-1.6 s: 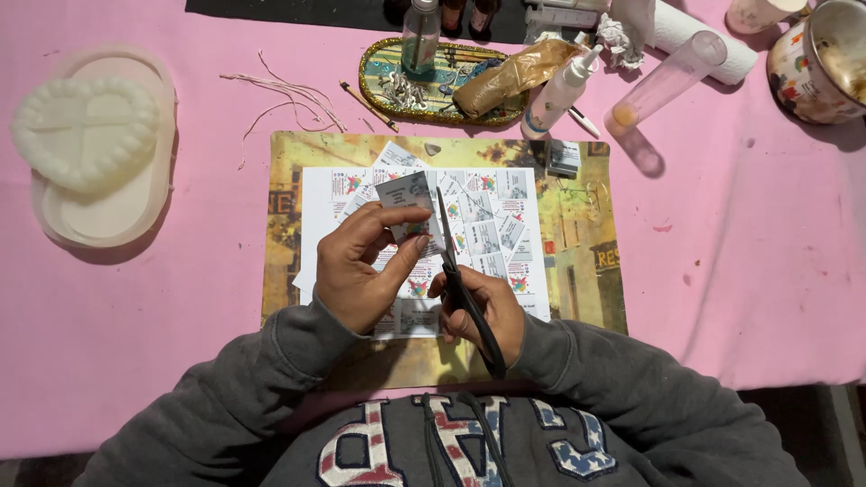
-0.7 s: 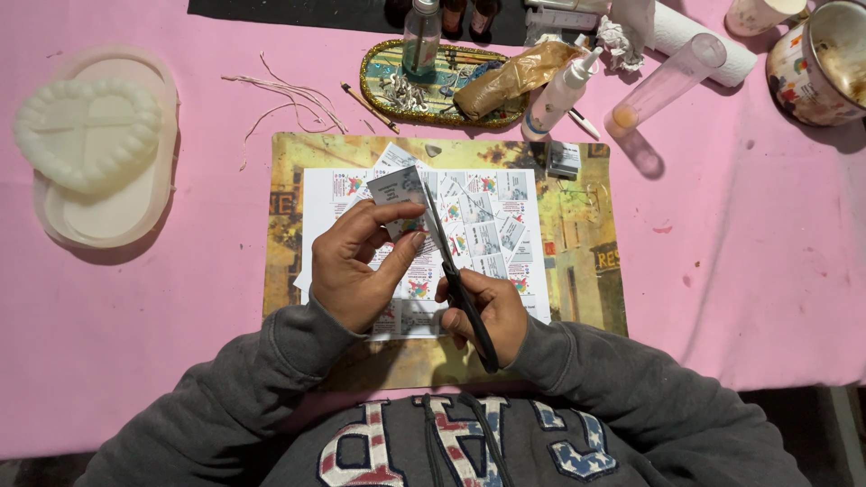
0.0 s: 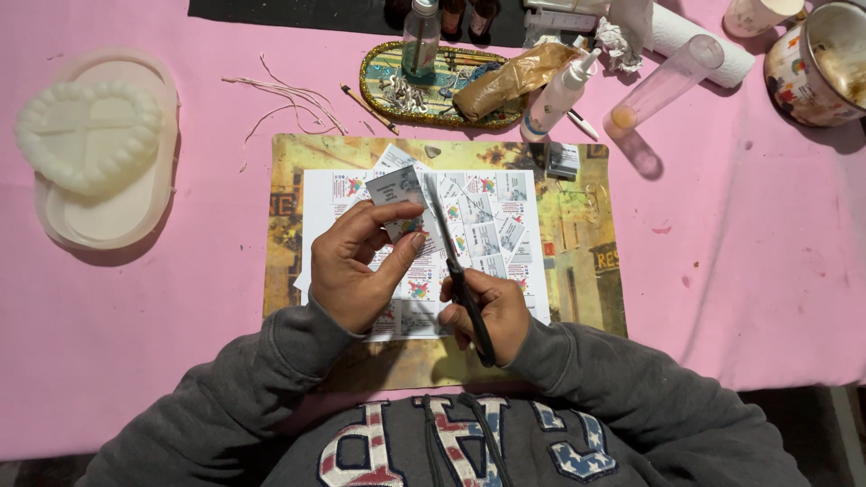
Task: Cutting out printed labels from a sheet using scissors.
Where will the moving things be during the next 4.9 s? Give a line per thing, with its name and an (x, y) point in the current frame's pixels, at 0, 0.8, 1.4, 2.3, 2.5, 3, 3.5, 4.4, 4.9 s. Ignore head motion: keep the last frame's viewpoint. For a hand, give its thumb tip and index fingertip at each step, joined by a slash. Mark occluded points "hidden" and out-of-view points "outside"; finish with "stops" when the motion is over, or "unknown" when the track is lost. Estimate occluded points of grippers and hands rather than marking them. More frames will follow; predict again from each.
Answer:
black-handled scissors: (456, 273) (467, 266) (478, 273) stops
small folded paper label: (398, 198) (420, 225) (439, 235) (442, 234) (450, 235) (444, 247) stops
left hand: (418, 242)/(419, 208) (429, 246)/(420, 204) (448, 264)/(432, 205) (431, 237)/(409, 197) (431, 241)/(420, 213) (444, 260)/(438, 232) (443, 258)/(442, 236) (440, 261)/(440, 240) (440, 260)/(441, 246)
right hand: (441, 311)/(442, 298) (488, 297)/(487, 254) (451, 271)/(458, 221) (464, 251)/(457, 223) (470, 245)/(454, 229) (447, 268)/(444, 255) (456, 260)/(461, 243) (463, 256)/(476, 232) (465, 256)/(478, 234)

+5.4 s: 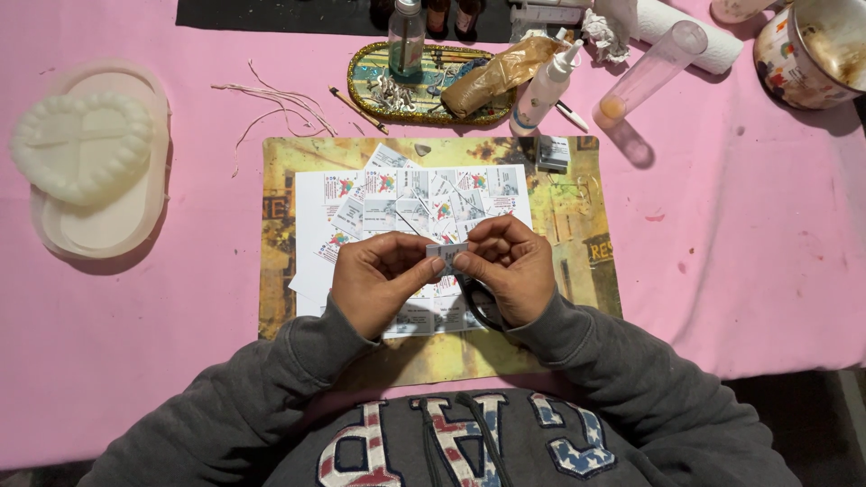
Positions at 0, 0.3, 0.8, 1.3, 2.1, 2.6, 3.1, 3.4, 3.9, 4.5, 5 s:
left hand: (435, 265)/(438, 252) (436, 266)/(437, 254) (435, 265)/(432, 260) (431, 261)/(429, 255) (433, 261)/(428, 264) (434, 263)/(429, 260) (427, 258)/(421, 253) (419, 251)/(416, 251) (419, 259)/(414, 256) (420, 288)/(438, 270) (428, 268)/(431, 263)
right hand: (462, 259)/(473, 239) (461, 258)/(471, 240) (458, 257)/(466, 238) (459, 257)/(468, 238) (461, 257)/(472, 236) (470, 248)/(481, 230) (462, 258)/(471, 235) (445, 274)/(453, 248) (452, 270)/(456, 240) (452, 277)/(456, 267) (468, 260)/(466, 249)

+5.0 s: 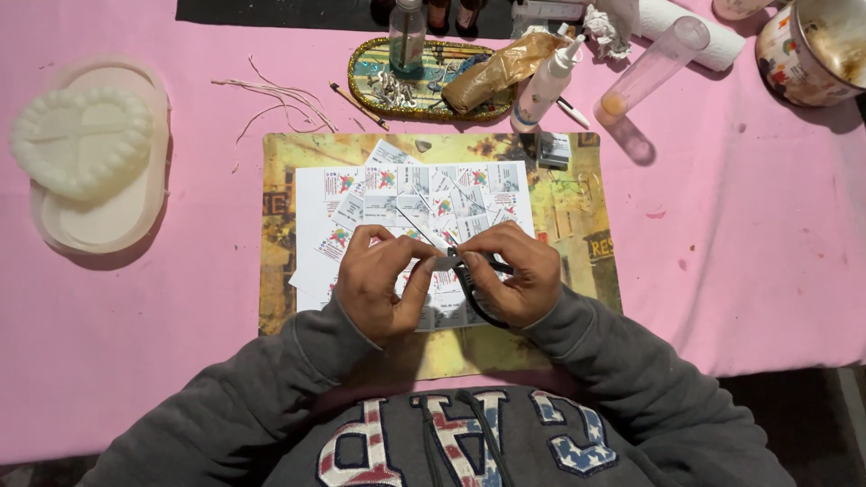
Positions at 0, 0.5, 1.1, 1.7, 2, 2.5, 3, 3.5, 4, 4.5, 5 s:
small folded paper label: (447, 261) (446, 270) (579, 165) (585, 174) stops
small folded paper label: (552, 149) (552, 149) (552, 149) (552, 149) (548, 149) (543, 153) (538, 149) (540, 144) (526, 161) (448, 268) (479, 274)
left hand: (430, 265)/(433, 260) (440, 284)/(443, 277) (437, 271)/(435, 264) (435, 267)/(433, 260) (433, 268)/(432, 260) (433, 267)/(431, 261) (434, 269)/(431, 263) (434, 268)/(431, 263) (440, 268)/(438, 258) (443, 277)/(440, 263) (414, 304)/(399, 294)
right hand: (469, 257)/(468, 247) (454, 276)/(464, 273) (587, 141)/(590, 138) (604, 112)/(597, 113) (540, 170)/(552, 136) (531, 187)/(548, 134) (532, 174)/(548, 155) (534, 160)/(545, 133) (523, 171)/(526, 157) (462, 273)/(459, 264) (509, 285)/(489, 273)

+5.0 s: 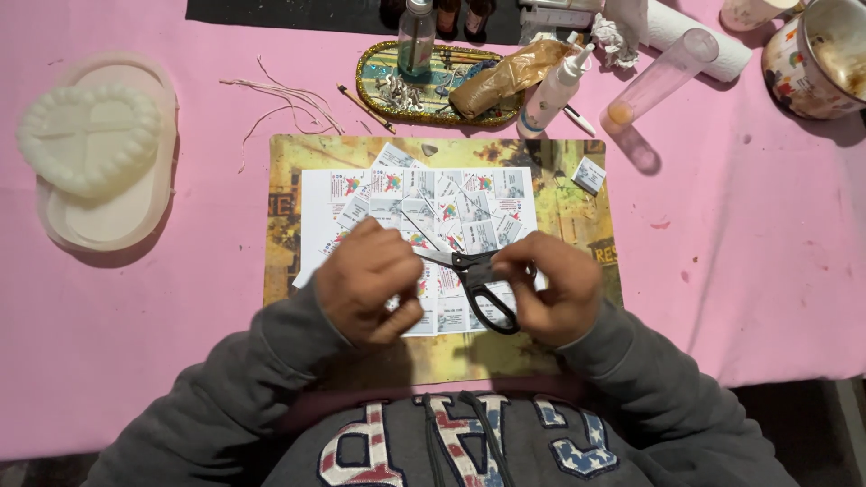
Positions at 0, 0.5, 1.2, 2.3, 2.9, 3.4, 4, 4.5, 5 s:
black-handled scissors: (465, 265) (465, 265) (465, 265) (465, 265) (465, 265) (466, 257) (511, 230) (524, 214) (544, 186)
small folded paper label: (480, 271) (454, 287) (447, 285) (547, 169) stops
strip of printed labels: (402, 219) (402, 219) (402, 219) (402, 219) (402, 219) (403, 249) (408, 250) (413, 266) (428, 227)
left hand: (415, 301)/(402, 290) (440, 309)/(441, 298) (428, 275)/(417, 286) (430, 253)/(417, 260) (412, 246)/(412, 225) (405, 241)/(398, 160) (403, 242)/(390, 162) (402, 222)/(408, 161) (402, 179)/(396, 161)
right hand: (510, 282)/(491, 270) (468, 297)/(466, 287) (463, 270)/(462, 275) (457, 239)/(467, 191) (485, 198)/(488, 182) (480, 276)/(459, 241) (519, 249)/(515, 223) (523, 230)/(520, 207) (521, 215)/(524, 184)

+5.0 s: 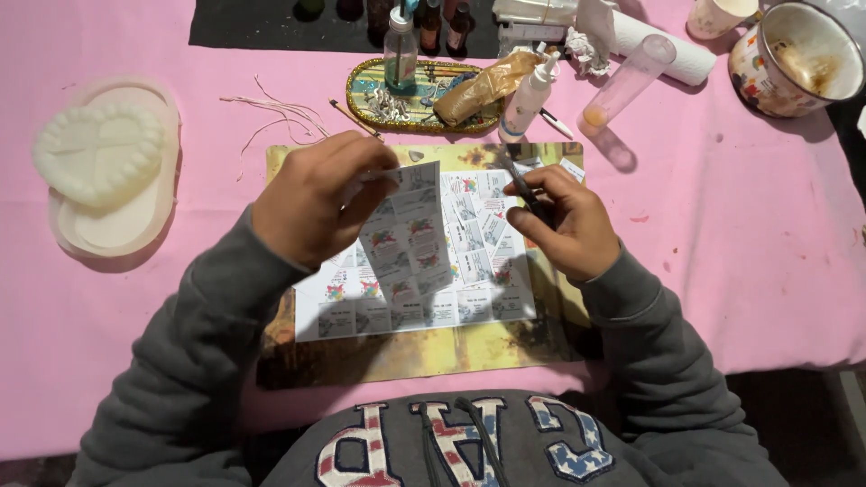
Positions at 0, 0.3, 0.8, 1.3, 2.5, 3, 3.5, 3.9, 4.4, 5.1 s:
black-handled scissors: (525, 192) (530, 168) (580, 195) (602, 192) (467, 326) (460, 329) (459, 327) (459, 326) (474, 318) (446, 310)
strip of printed labels: (406, 233) (411, 181) (434, 200) (441, 192) (420, 175) (423, 178) (425, 181) (431, 186) (432, 182) (418, 169)
left hand: (393, 188)/(386, 170) (340, 184)/(327, 173) (364, 223)/(353, 199) (375, 221)/(375, 203) (357, 209)/(352, 188) (356, 213)/(349, 190) (361, 217)/(354, 191) (367, 220)/(366, 200) (366, 221)/(367, 198) (352, 209)/(350, 170)
right hand: (513, 221)/(515, 191) (547, 217)/(515, 171) (532, 218)/(540, 202) (534, 214)/(573, 199) (483, 391)/(456, 310) (472, 389)/(449, 308) (470, 387)/(447, 307) (469, 385)/(449, 307) (475, 368)/(455, 298) (460, 366)/(442, 317)

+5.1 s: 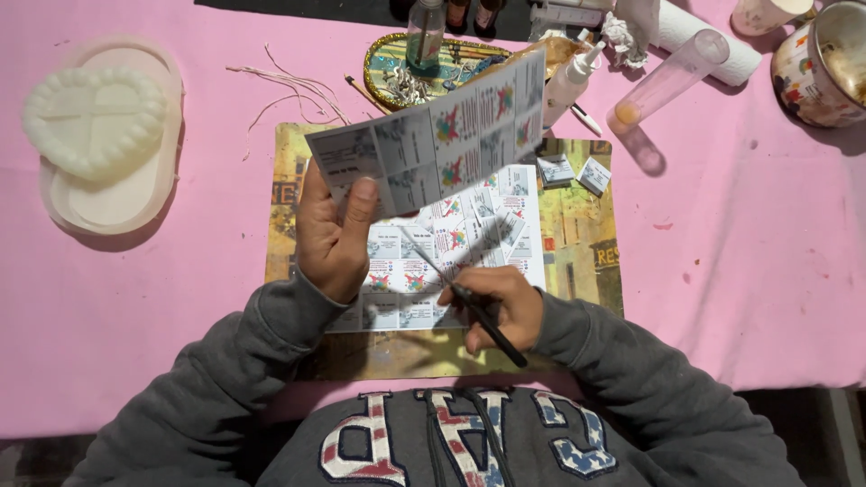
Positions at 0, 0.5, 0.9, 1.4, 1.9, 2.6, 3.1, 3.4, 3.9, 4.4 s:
black-handled scissors: (463, 294) (457, 296) (455, 282) (453, 280) (453, 278) (452, 271) stops
strip of printed labels: (449, 143) (456, 169) (473, 183) (473, 185) (472, 185) (472, 183) (476, 179) (477, 181) (481, 185) (486, 189)
left hand: (367, 186)/(367, 146) (392, 204)/(397, 173) (419, 214)/(423, 183) (423, 215)/(425, 187) (422, 217)/(425, 184) (423, 216)/(427, 186) (424, 219)/(428, 187) (423, 218)/(424, 183) (423, 218)/(423, 180) (427, 223)/(431, 186)
right hand: (468, 351)/(450, 301) (450, 333)/(427, 314) (451, 321)/(428, 300) (451, 320)/(427, 300) (450, 320)/(426, 297) (448, 320)/(428, 300) stops

